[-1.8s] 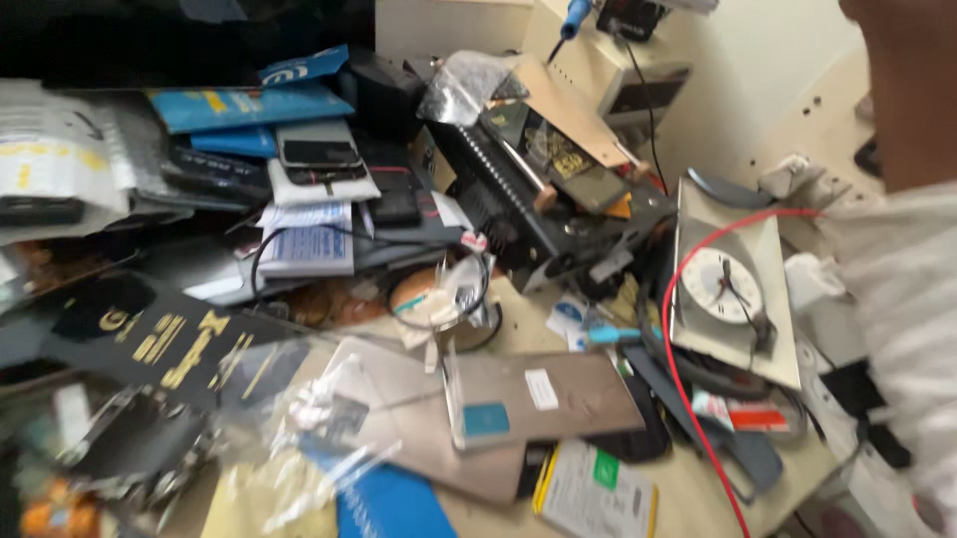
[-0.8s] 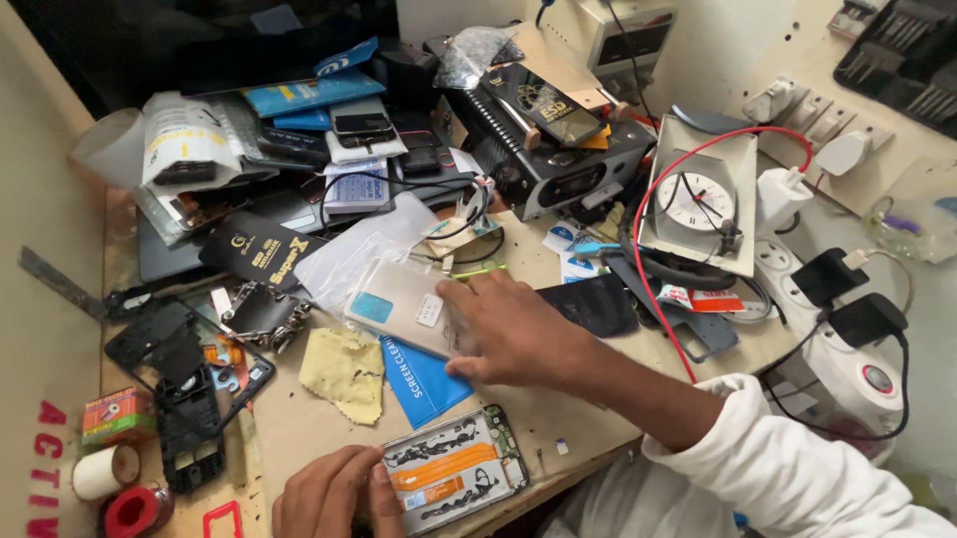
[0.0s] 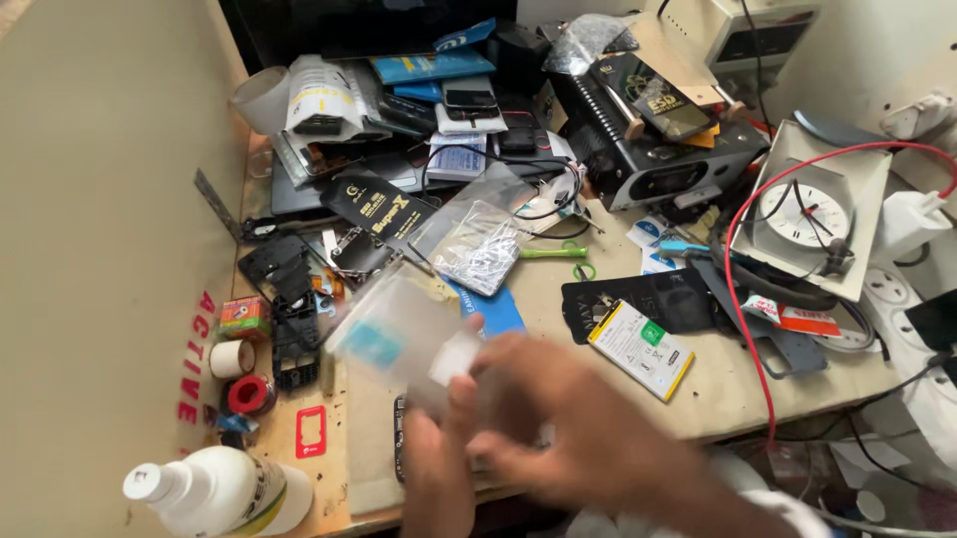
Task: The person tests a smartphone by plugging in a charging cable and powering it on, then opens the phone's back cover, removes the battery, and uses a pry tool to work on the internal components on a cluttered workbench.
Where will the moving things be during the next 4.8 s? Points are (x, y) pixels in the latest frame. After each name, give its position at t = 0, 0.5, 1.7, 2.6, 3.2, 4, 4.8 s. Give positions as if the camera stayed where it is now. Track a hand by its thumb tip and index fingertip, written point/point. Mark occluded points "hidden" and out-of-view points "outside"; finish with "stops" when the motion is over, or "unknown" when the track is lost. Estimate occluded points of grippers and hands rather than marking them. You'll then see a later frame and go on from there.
opened smartphone with orange flex cables: (419, 441) (419, 441) (419, 441) (484, 428) (483, 428) (506, 455) (509, 456)
translucent phone case with teal patch and white sticker: (426, 351) (390, 344) (668, 115) hidden hidden hidden hidden
rose-gold phone back cover: (434, 362) (397, 353) (652, 124) hidden hidden hidden hidden
metal tweezers: hidden (596, 217) (542, 500) (591, 403) (574, 398) (593, 449) (582, 438)
left hand: (454, 378)/(454, 332) (400, 333)/(399, 297) (508, 416)/(520, 399) (513, 470)/(464, 367) (512, 471)/(462, 363) (537, 498)/(492, 408) (536, 496)/(490, 415)
right hand: (507, 433)/(500, 365) (613, 220)/(618, 210) (593, 522)/(577, 480) (587, 408)/(603, 401) (581, 407)/(590, 397) (603, 466)/(601, 445) (581, 442)/(590, 424)

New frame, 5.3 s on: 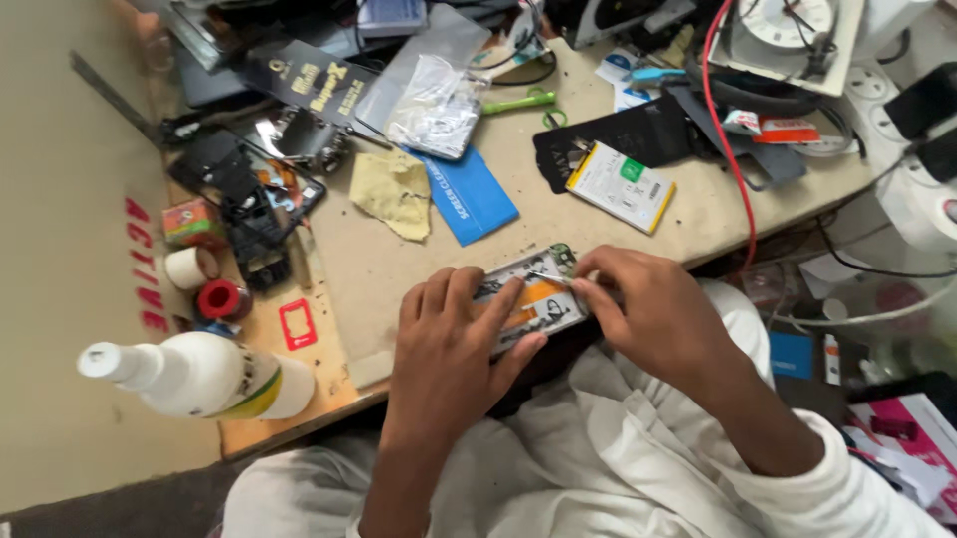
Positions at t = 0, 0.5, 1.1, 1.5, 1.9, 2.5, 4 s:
metal tweezers: (565, 282) (573, 309) (576, 311) (575, 309) (570, 310) (565, 292) (571, 294)
left hand: (539, 340)/(517, 276) (544, 334)/(493, 255) (543, 335)/(487, 261) (542, 333)/(487, 267) (541, 333)/(488, 270) (547, 342)/(502, 278) (545, 336)/(487, 267)
right hand: (580, 292)/(582, 279) (573, 321)/(572, 296) (571, 324)/(580, 298) (571, 313)/(586, 295) (558, 315)/(570, 296) (570, 302)/(577, 289) (571, 313)/(564, 288)

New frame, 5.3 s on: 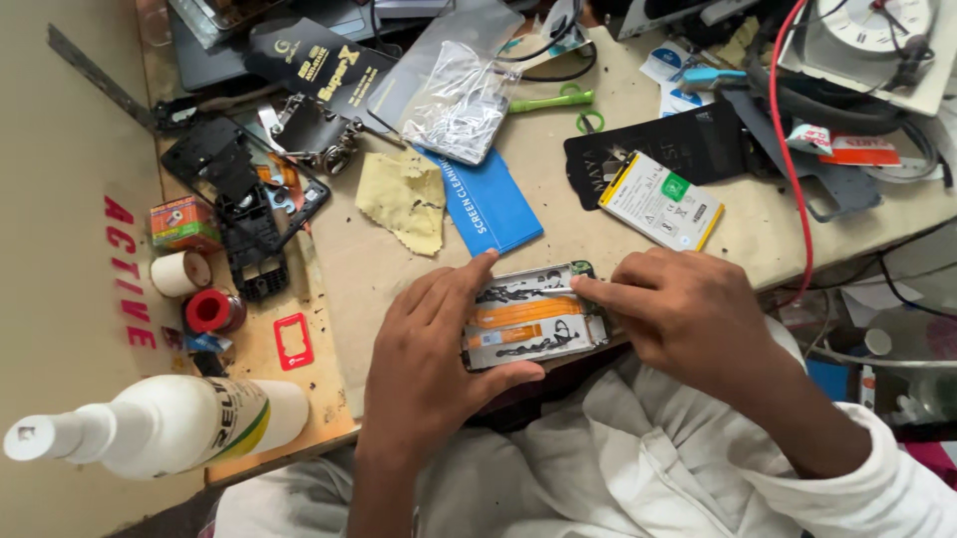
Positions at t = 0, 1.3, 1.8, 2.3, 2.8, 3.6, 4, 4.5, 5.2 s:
metal tweezers: (565, 290) (573, 446) (584, 475) (562, 446) (540, 418) (605, 402) (622, 399) (614, 421) (605, 422)
small razor blade: hidden hidden hidden hidden (622, 166) (667, 296) (651, 369) stops
white and yellow phone battery: (661, 203) (661, 203) (661, 203) (661, 203) (691, 182) (714, 176) stops
left hand: (540, 375)/(482, 254) (560, 452)/(562, 438) (578, 479)/(579, 485) (467, 457)/(478, 470) (531, 426)/(554, 438) (600, 377)/(622, 373) (639, 392)/(646, 380) (647, 396)/(643, 383) (643, 388)/(638, 385)
right hand: (618, 314)/(575, 285) (608, 470)/(594, 426) (638, 488)/(656, 462) (707, 251)/(726, 228) (663, 202)/(658, 164) (683, 303)/(691, 288) (668, 380)/(689, 365) (666, 387)/(687, 373) (654, 382)/(668, 377)

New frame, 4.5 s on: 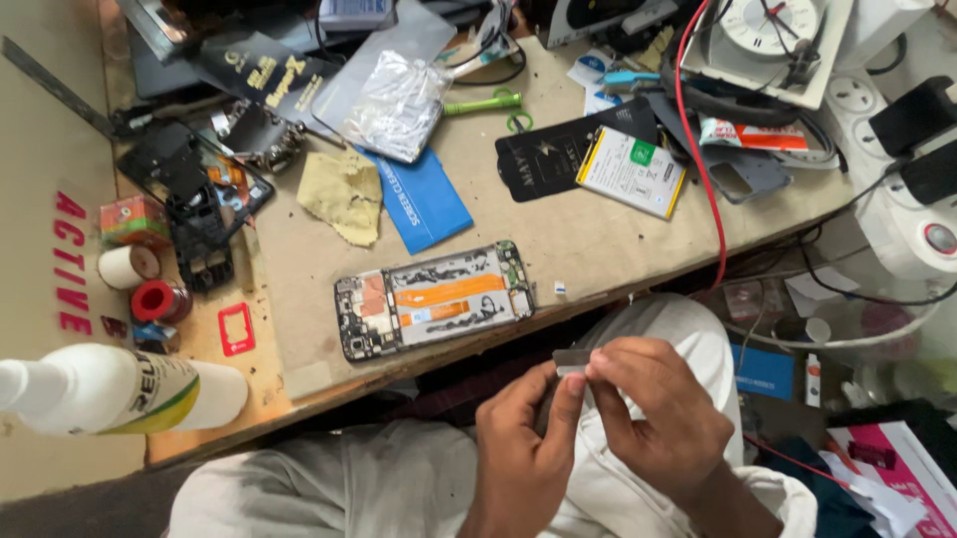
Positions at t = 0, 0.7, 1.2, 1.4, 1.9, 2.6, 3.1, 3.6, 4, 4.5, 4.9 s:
opened smartphone with orange flex cables: (434, 300) (434, 300) (434, 300) (434, 300) (434, 300) (434, 300) (434, 300) (434, 300) (434, 300) (434, 300) (455, 283)
metal tweezers: (547, 403) (540, 404) (545, 406) (545, 408) (551, 369) (544, 416) (560, 391) (548, 377) (527, 372) (532, 371) (623, 283)
small razor blade: (573, 360) (570, 355) (576, 366) (576, 366) (603, 355) (572, 373) (573, 383) (567, 215) stops
left hand: (576, 378)/(576, 367) (573, 371)/(573, 370) (587, 382)/(572, 381) (585, 383)/(572, 383) (559, 373)/(563, 402) (581, 391)/(570, 423) (554, 385)/(577, 397) (543, 382)/(570, 373) (528, 380)/(541, 364) (492, 364)/(482, 339) (550, 341)/(511, 293)
right hand: (593, 368)/(604, 351) (582, 364)/(588, 356) (590, 371)/(595, 360) (589, 372)/(594, 361) (610, 355)/(616, 350) (588, 379)/(592, 368) (594, 382)/(592, 374) (590, 233)/(583, 217) (605, 260)/(597, 229) (558, 385)/(547, 363) (632, 313)/(631, 284)

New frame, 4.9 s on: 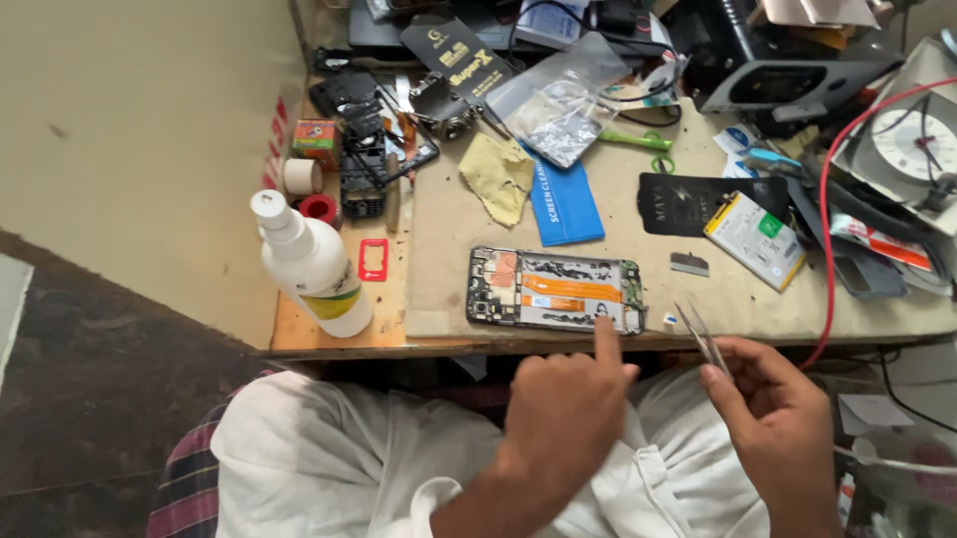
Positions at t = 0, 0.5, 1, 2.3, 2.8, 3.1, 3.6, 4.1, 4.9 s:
metal tweezers: (706, 344) (659, 313) (637, 299) (639, 298) (627, 311) (623, 304) (620, 299) (638, 306) (633, 304)
left hand: (630, 372)/(604, 317) (623, 377)/(597, 308) (554, 333)/(519, 215) (556, 338)/(520, 227) (559, 338)/(523, 238) (558, 339)/(523, 243) (557, 333)/(520, 241) (556, 332)/(521, 245) (556, 337)/(524, 250)
right hand: (707, 373)/(712, 346) (654, 321)/(655, 296) (637, 308)/(638, 289) (642, 309)/(643, 291) (632, 318)/(638, 302) (621, 311)/(629, 295) (616, 308)/(627, 294) (633, 312)/(644, 298) (637, 311)/(639, 305)

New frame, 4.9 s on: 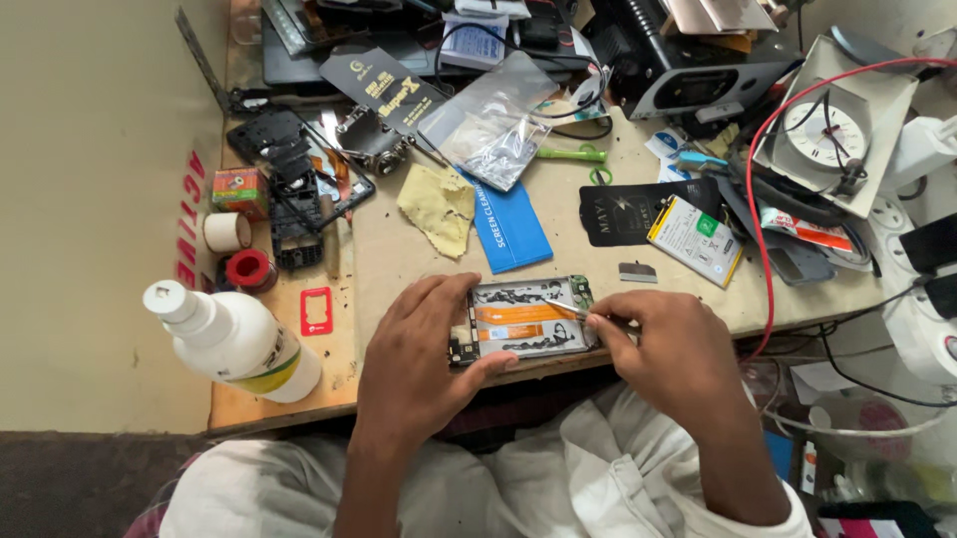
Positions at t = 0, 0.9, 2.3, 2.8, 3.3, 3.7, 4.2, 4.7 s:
metal tweezers: (588, 314) (580, 312) (607, 302) (588, 322) (612, 369) (584, 335) (552, 339) (533, 312)
right hand: (592, 321)/(594, 314) (585, 316)/(586, 307) (622, 321)/(600, 300) (600, 334)/(576, 313) (601, 381)/(561, 306) (609, 344)/(549, 292) (558, 358)/(545, 320) (536, 327)/(537, 312)

